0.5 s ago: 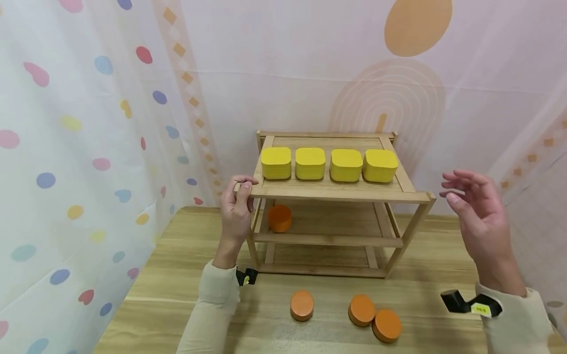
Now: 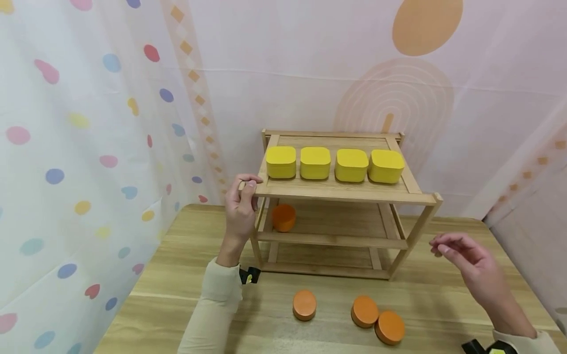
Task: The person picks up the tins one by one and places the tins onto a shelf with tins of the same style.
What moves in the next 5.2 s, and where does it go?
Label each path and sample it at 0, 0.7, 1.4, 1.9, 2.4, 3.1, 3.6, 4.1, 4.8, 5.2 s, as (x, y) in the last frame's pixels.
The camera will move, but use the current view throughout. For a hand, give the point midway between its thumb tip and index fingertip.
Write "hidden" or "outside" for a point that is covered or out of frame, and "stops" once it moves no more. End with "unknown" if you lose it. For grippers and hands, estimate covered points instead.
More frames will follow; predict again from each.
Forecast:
orange round tin: (390, 327) (390, 327) (390, 327) (390, 328) (390, 326) (391, 321) (393, 305) (392, 279) (372, 256) (358, 238)
right hand: (422, 244) (380, 306) (376, 320) (375, 322) (374, 321) (376, 316) (378, 301) (377, 275) (356, 253) (342, 235)

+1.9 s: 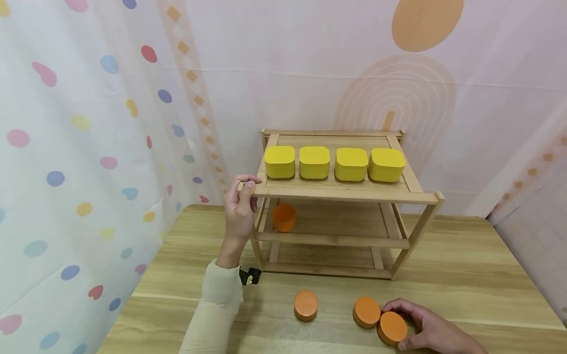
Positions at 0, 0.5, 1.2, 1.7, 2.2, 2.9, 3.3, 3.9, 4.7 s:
orange round tin: (392, 328) (392, 327) (393, 322) (395, 305) (393, 280) (372, 256) (358, 239) (335, 231) (315, 219)
right hand: (377, 322) (376, 321) (378, 317) (380, 301) (379, 276) (357, 253) (342, 235) (320, 229) (301, 226)

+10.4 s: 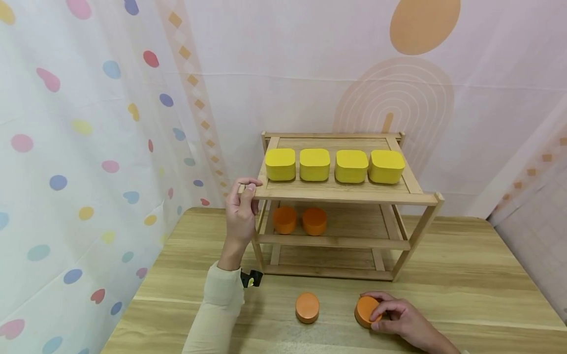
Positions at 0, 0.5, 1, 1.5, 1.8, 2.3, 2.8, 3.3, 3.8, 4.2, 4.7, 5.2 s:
orange round tin: (369, 312) (368, 311) (367, 310) (364, 302) (365, 295) (364, 279) (360, 268) (360, 256) (356, 239) (350, 229) (346, 221) (345, 223)
right hand: (360, 320) (360, 320) (358, 317) (354, 309) (356, 302) (355, 289) (351, 279) (350, 265) (345, 249) (338, 237) (334, 228) (333, 231)

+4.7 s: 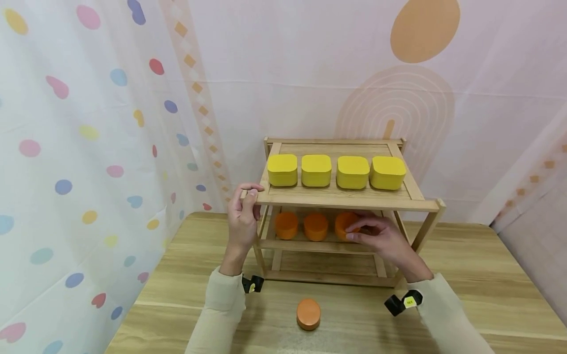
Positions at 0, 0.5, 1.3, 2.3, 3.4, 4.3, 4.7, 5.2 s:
right hand: (335, 233) (335, 236) (334, 235) (339, 232) (311, 301) (295, 316) (297, 318) (299, 321)

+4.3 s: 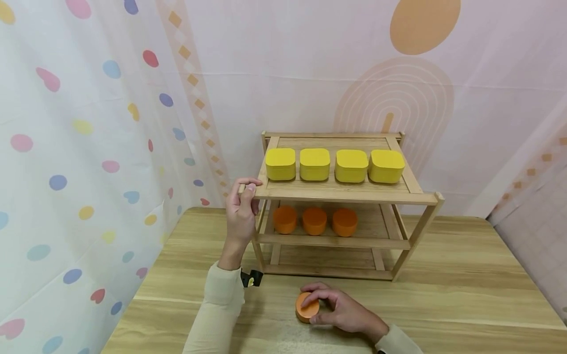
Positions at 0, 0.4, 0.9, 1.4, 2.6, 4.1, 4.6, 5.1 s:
orange round tin: (307, 307) (307, 307) (308, 307) (308, 306) (307, 307) (336, 282) (361, 257) (371, 242)
right hand: (294, 310) (296, 311) (298, 315) (298, 314) (298, 313) (327, 293) (349, 270) (359, 253)

